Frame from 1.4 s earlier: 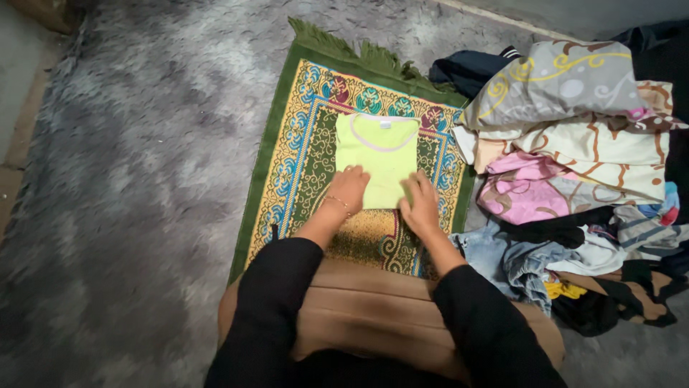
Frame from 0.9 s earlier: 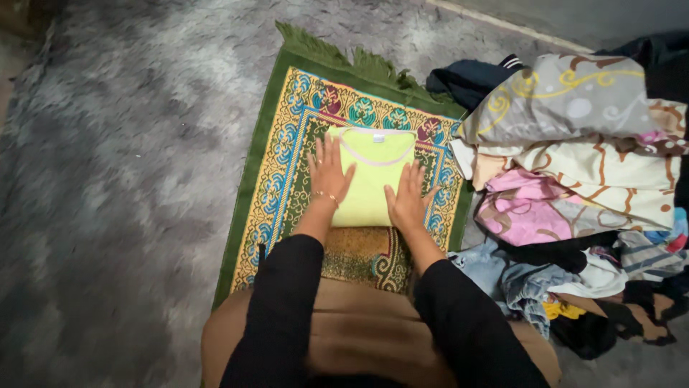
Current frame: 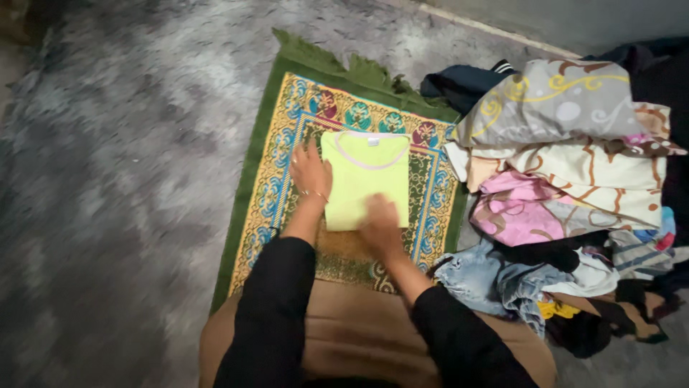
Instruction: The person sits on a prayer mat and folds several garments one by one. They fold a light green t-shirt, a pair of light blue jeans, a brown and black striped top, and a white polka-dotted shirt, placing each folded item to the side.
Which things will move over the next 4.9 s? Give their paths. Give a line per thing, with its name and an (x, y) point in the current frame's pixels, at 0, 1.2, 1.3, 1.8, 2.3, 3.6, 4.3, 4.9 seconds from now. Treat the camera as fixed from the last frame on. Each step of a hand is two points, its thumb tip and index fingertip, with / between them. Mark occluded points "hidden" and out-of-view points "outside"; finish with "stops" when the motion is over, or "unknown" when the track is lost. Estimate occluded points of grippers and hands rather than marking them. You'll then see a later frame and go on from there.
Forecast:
light green t-shirt: (366, 180) (250, 148) (206, 151) (143, 189) (143, 190) (150, 181) stops
light blue denim shorts: (501, 280) (501, 280) (501, 280) (501, 280) (501, 280) (505, 301) (564, 319) (511, 214)
left hand: (328, 162)/(311, 140) (225, 157)/(222, 134) (183, 162)/(176, 139) (125, 207)/(104, 197) (158, 239)/(122, 237) (454, 265)/(457, 246) (476, 284)/(478, 227) (395, 169)/(415, 154)
right hand: (363, 218)/(366, 197) (298, 156)/(289, 133) (257, 155)/(247, 132) (196, 182)/(185, 157) (227, 194)/(227, 174) (508, 285)/(532, 270) (544, 312)/(591, 268) (546, 200)/(556, 175)

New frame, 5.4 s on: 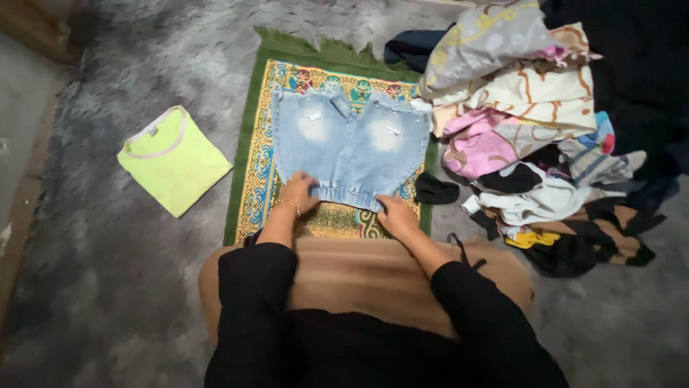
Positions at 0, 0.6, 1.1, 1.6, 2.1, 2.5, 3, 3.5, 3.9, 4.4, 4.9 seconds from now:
light blue denim shorts: (347, 148) (350, 148) (379, 135) (392, 143) (392, 154) (381, 165) (380, 167) (378, 165) (378, 166) (381, 147) (381, 143)
left hand: (316, 199)/(314, 181) (313, 189)/(302, 178) (371, 193)/(373, 159) (384, 205)/(386, 177) (363, 178)/(346, 164) (356, 189)/(355, 190) (354, 181)/(353, 188) (348, 187)/(343, 194) (345, 190)/(344, 192) (355, 166)/(346, 158) (357, 155)/(345, 150)
right hand: (380, 212)/(377, 196) (337, 221)/(341, 182) (396, 160)/(383, 163) (417, 168)/(419, 165) (410, 170)/(416, 164) (406, 171)/(405, 163) (407, 174)/(409, 167) (388, 194)/(397, 169) (389, 227)/(374, 195) (403, 156)/(402, 161) (391, 161)/(405, 145)

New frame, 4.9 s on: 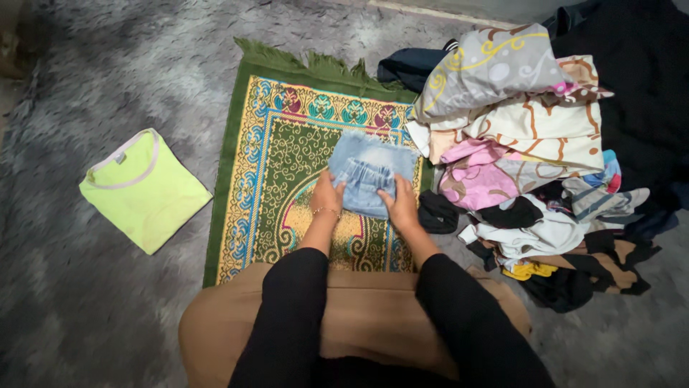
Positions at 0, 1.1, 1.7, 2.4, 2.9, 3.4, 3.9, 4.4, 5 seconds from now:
light blue denim shorts: (370, 175) (374, 157) (360, 185) (362, 184) (360, 179) (215, 145) (145, 186) (121, 185) (140, 187)
left hand: (344, 183)/(331, 178) (353, 196)/(357, 197) (328, 197)/(328, 191) (342, 204)/(338, 193) (331, 194)/(324, 187) (181, 182)/(176, 172) (125, 225)/(121, 222) (164, 208)/(126, 185) (168, 204)/(124, 183)
right hand: (379, 190)/(394, 174) (403, 173)/(389, 164) (396, 196)/(399, 194) (396, 198)/(396, 204) (387, 191)/(385, 185) (256, 153)/(251, 145) (181, 172)/(182, 170) (159, 202)/(138, 175) (223, 196)/(214, 165)

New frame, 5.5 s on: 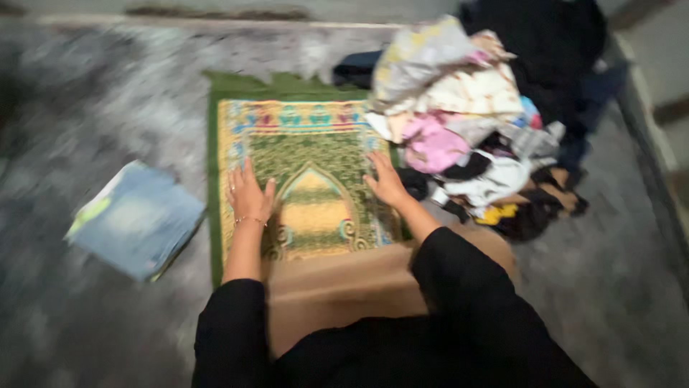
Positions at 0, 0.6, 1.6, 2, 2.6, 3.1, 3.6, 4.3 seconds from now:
brown and black striped top: (549, 192) (575, 192) (461, 176) (355, 144) (317, 181) (323, 189) (329, 197) (331, 205)
left hand: (274, 182)/(246, 159) (398, 198)/(391, 173) (410, 202)/(410, 182) (287, 141)/(287, 135) (322, 208)/(319, 200) (302, 204)/(298, 181) (296, 191)/(298, 189) (311, 193)/(312, 193)
right hand: (366, 177)/(370, 154) (528, 191)/(549, 181) (476, 170)/(477, 160) (387, 124)/(387, 114) (328, 199)/(329, 204) (367, 182)/(372, 180) (359, 171)/(355, 171) (357, 175)/(350, 176)

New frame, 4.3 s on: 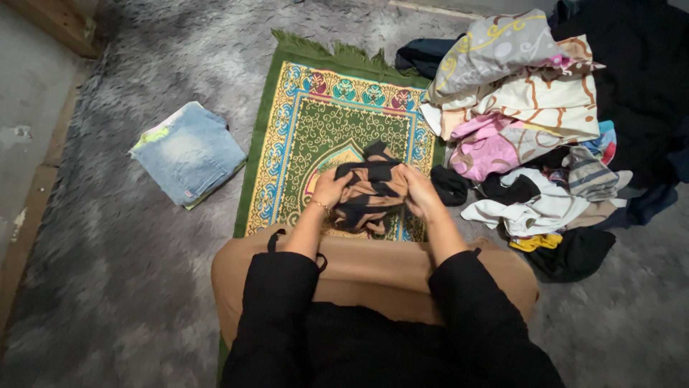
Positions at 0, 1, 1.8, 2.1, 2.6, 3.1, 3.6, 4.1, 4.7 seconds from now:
brown and black striped top: (370, 192) (369, 193) (360, 189) (378, 186) (406, 162) (377, 183) (363, 183) (381, 183) (374, 182)
left hand: (353, 174)/(354, 175) (354, 180)/(363, 179) (352, 171)/(360, 164) (350, 191)/(346, 168) (328, 160)/(334, 160) (320, 155)/(333, 140) (348, 172)/(350, 148) (356, 165)/(346, 174) (356, 161)/(363, 163)
right hand: (404, 168)/(396, 167) (391, 172)/(388, 169) (382, 182)/(382, 176) (438, 139)/(434, 138) (514, 139)/(502, 132) (459, 165)/(465, 168) (393, 164)/(385, 161) (413, 155)/(401, 152) (404, 165)/(409, 158)

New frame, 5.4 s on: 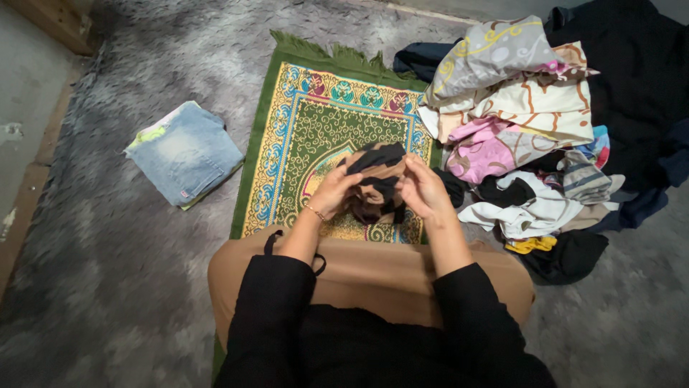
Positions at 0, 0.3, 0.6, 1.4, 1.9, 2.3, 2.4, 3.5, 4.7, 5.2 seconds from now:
brown and black striped top: (376, 181) (378, 182) (376, 184) (396, 162) (400, 151) (368, 186) (374, 184) (391, 165) (354, 183) (348, 184)
left hand: (362, 174)/(370, 166) (366, 176)/(353, 160) (352, 155)/(360, 160) (373, 179)/(356, 168) (356, 164)/(368, 159) (349, 159)/(359, 151) (343, 158)/(351, 152) (343, 150)/(344, 154) (329, 162)/(331, 161) (344, 194)/(350, 180)
right hand: (408, 159)/(404, 159) (399, 159)/(395, 159) (389, 171)/(388, 172) (461, 125)/(454, 126) (449, 125)/(455, 112) (398, 173)/(396, 171) (408, 163)/(407, 165) (454, 164)/(458, 157) (394, 183)/(394, 181) (362, 200)/(365, 194)

